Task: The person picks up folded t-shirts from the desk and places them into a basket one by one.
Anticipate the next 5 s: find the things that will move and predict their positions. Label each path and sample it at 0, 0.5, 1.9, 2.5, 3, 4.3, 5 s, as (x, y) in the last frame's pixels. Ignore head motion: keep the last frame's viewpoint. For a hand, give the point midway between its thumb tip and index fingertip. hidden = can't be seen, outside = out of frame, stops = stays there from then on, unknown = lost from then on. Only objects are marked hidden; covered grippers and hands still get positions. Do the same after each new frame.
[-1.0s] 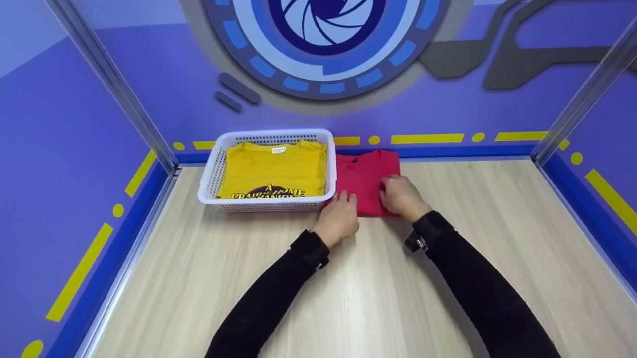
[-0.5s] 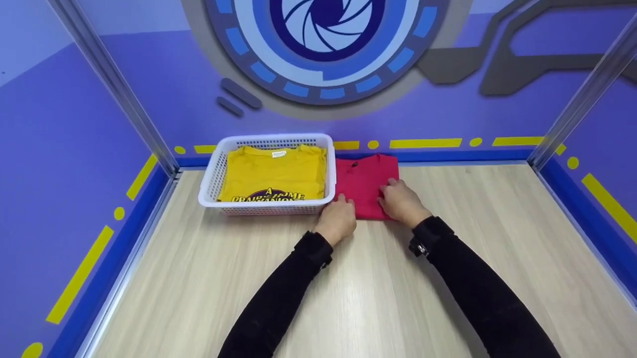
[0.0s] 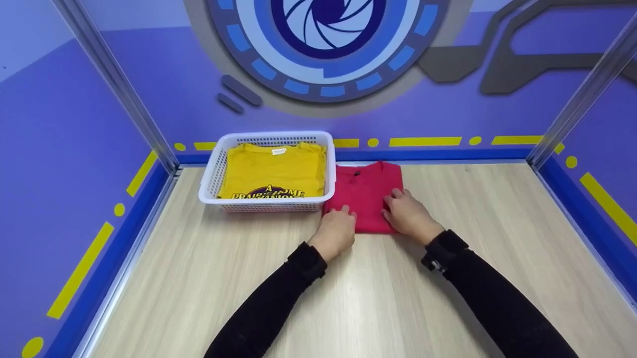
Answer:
folded red t-shirt: (363, 197) (369, 216) (375, 252) (375, 252) (375, 251) (367, 215) (312, 203)
left hand: (355, 226) (359, 246) (332, 223) (340, 218) (346, 217) (331, 194) (273, 178)
right hand: (389, 211) (395, 228) (414, 220) (405, 215) (405, 216) (419, 189) (362, 183)

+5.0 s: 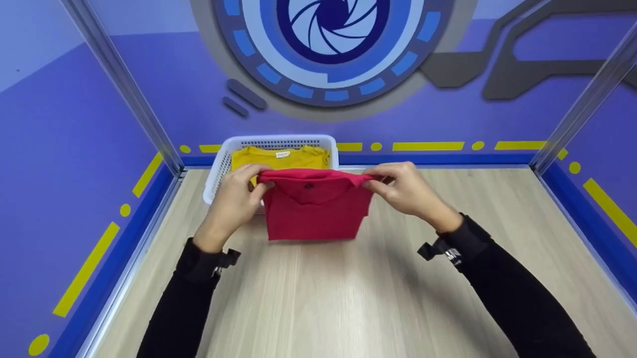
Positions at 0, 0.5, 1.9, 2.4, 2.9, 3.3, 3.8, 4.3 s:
folded red t-shirt: (315, 206) (278, 199) (269, 181) (272, 177) (274, 172) stops
left hand: (277, 180) (240, 167) (246, 152) stops
right hand: (364, 186) (326, 180) (312, 153) (314, 154) (313, 148) stops

